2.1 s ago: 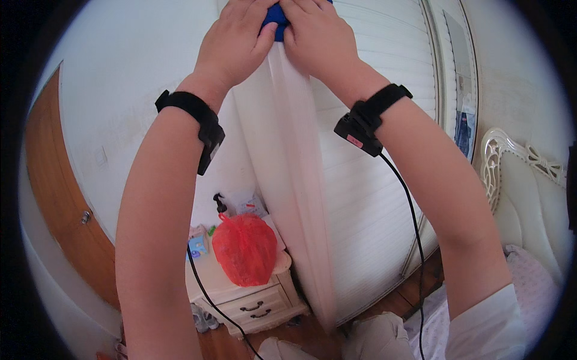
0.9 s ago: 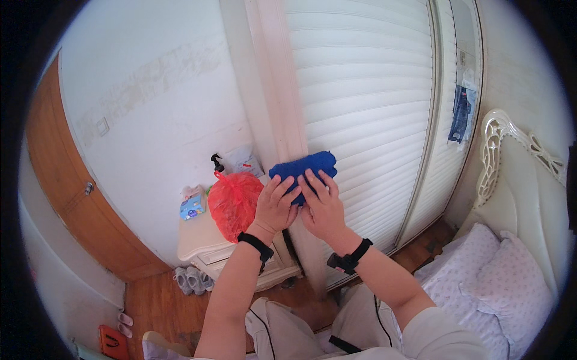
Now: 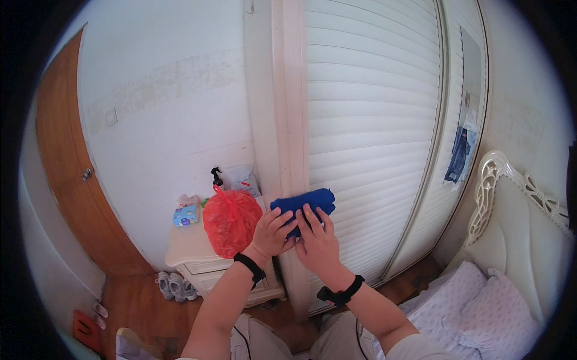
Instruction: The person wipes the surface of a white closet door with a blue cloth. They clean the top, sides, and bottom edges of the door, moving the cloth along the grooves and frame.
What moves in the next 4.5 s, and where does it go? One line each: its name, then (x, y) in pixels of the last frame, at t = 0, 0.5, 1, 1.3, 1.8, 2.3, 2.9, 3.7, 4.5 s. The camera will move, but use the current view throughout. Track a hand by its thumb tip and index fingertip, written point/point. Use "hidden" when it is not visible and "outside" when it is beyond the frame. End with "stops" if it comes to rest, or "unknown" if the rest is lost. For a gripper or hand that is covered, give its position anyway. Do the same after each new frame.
blue cloth: (302, 205) (302, 172) (302, 192) (303, 201) (300, 175) (300, 201) (296, 160) (300, 192) (300, 226)
left hand: (293, 233)/(296, 218) (288, 206)/(295, 187) (295, 222)/(296, 208) (294, 231)/(297, 218) (291, 207)/(295, 191) (294, 229)/(296, 216) (287, 196)/(293, 178) (287, 221)/(294, 205) (294, 252)/(296, 240)
right hand: (302, 236)/(300, 210) (302, 209)/(298, 176) (301, 224)/(299, 198) (305, 230)/(300, 206) (302, 207)/(298, 179) (302, 230)/(305, 201) (302, 194)/(308, 160) (302, 224)/(301, 196) (300, 253)/(300, 231)

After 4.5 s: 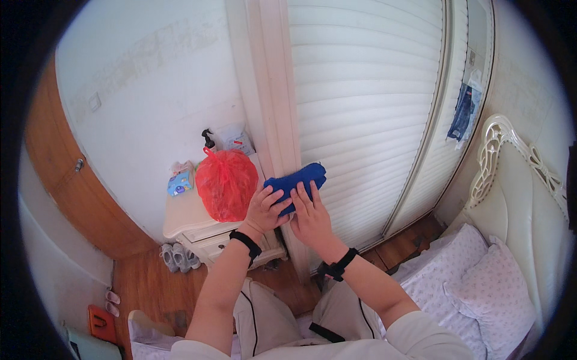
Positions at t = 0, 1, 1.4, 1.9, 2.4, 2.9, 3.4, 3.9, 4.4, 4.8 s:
blue cloth: (295, 183) (297, 188) (299, 222) (296, 198) (301, 230) (304, 254) (305, 244) (306, 247) (304, 253) (300, 245)
left hand: (290, 210)/(291, 198) (289, 221)/(290, 203) (291, 239)/(292, 235) (290, 216)/(288, 214) (295, 242)/(293, 241) (292, 258)/(285, 256) (296, 254)/(294, 249) (295, 257)/(295, 252) (295, 260)/(294, 257) (291, 254)/(290, 247)
right hand: (296, 212)/(294, 188) (298, 219)/(297, 193) (300, 250)/(300, 228) (301, 221)/(298, 203) (311, 244)/(302, 232) (308, 256)/(313, 252) (311, 245)/(315, 241) (308, 247)/(319, 240) (305, 256)/(311, 250) (302, 256)/(309, 242)

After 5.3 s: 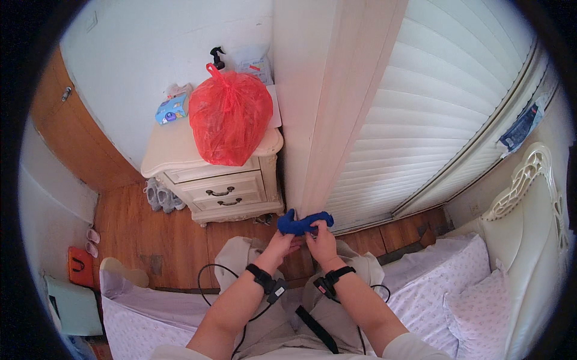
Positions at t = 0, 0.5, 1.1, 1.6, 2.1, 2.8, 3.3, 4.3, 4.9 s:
left hand: (296, 228)/(297, 225) (297, 228)/(293, 215) (298, 228)/(291, 209) (301, 230)/(295, 213) (297, 234)/(292, 220) (301, 234)/(293, 225) (295, 230)/(283, 217) (297, 229)/(294, 227) (300, 232)/(293, 223)
right hand: (308, 232)/(314, 222) (308, 231)/(315, 217) (309, 233)/(314, 219) (309, 235)/(314, 222) (307, 238)/(315, 223) (304, 237)/(316, 227) (305, 232)/(313, 228) (319, 219)/(306, 226) (318, 222)/(308, 223)

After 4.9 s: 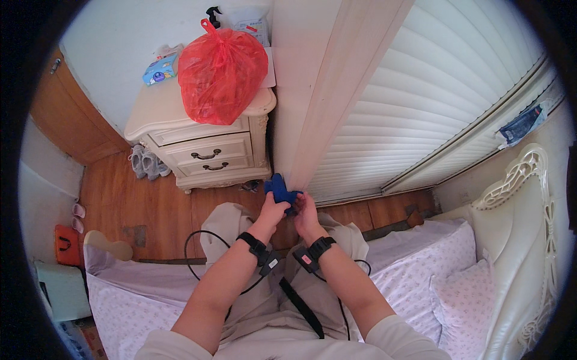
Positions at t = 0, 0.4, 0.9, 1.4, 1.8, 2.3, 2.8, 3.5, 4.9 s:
blue cloth: (282, 193) (286, 188) (286, 186) (284, 188) (283, 194) (276, 199) (281, 197) (281, 205) (278, 220)
left hand: (288, 199)/(280, 190) (286, 197)/(275, 184) (285, 196)/(275, 181) (285, 198)/(271, 185) (291, 205)/(279, 194) (289, 210)/(279, 202) (289, 206)/(282, 198) (270, 204)/(273, 195) (267, 211)/(266, 212)
right hand: (306, 190)/(295, 191) (311, 190)/(303, 189) (311, 191)/(306, 190) (306, 192)/(304, 190) (298, 195)/(296, 193) (294, 198)/(288, 200) (301, 195)/(295, 194) (309, 187)/(291, 194) (299, 211)/(290, 209)

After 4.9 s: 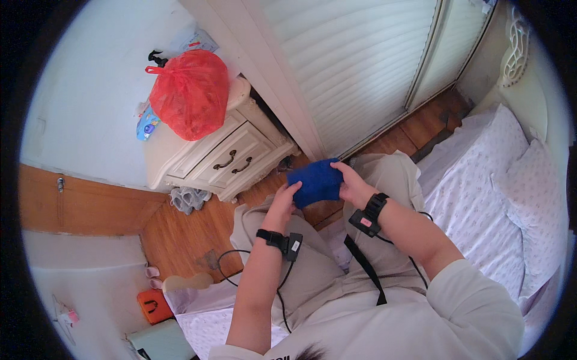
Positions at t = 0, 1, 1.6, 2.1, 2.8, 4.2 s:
blue cloth: (316, 182) (318, 168) (322, 167) (323, 168) (313, 163) (322, 168)
left hand: (300, 179)/(303, 180) (301, 173)/(299, 171) (307, 175)/(304, 171) (300, 177)/(297, 169) stops
right hand: (330, 164)/(322, 167) (320, 160)/(320, 162) (319, 162)/(322, 161) (320, 161)/(322, 160) (311, 159)/(314, 158) (324, 161)/(326, 160)

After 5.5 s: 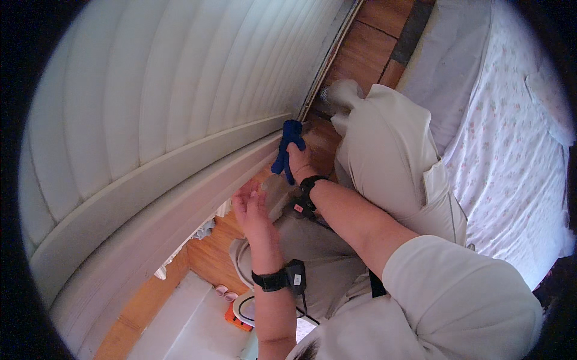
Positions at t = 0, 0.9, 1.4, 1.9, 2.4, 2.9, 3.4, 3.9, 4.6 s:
blue cloth: (288, 147) (305, 141) (298, 143) (293, 148) (304, 141) (317, 136) (303, 143) (305, 141) (287, 147)
left hand: (253, 190)/(243, 178) (254, 176)/(249, 169) (250, 176)/(246, 169) (248, 176)/(239, 168) (243, 174)/(237, 166) (238, 174)/(237, 166) (234, 174)/(233, 166) (234, 175)/(233, 167) (232, 182)/(225, 174)
right hand: (287, 143)/(291, 140) (299, 141)/(307, 133) (294, 145)/(305, 132) (303, 135)/(308, 132) (308, 135)/(308, 134) (312, 136)/(314, 134) (309, 135)/(311, 135) (310, 140)/(315, 127) (300, 127)/(302, 133)

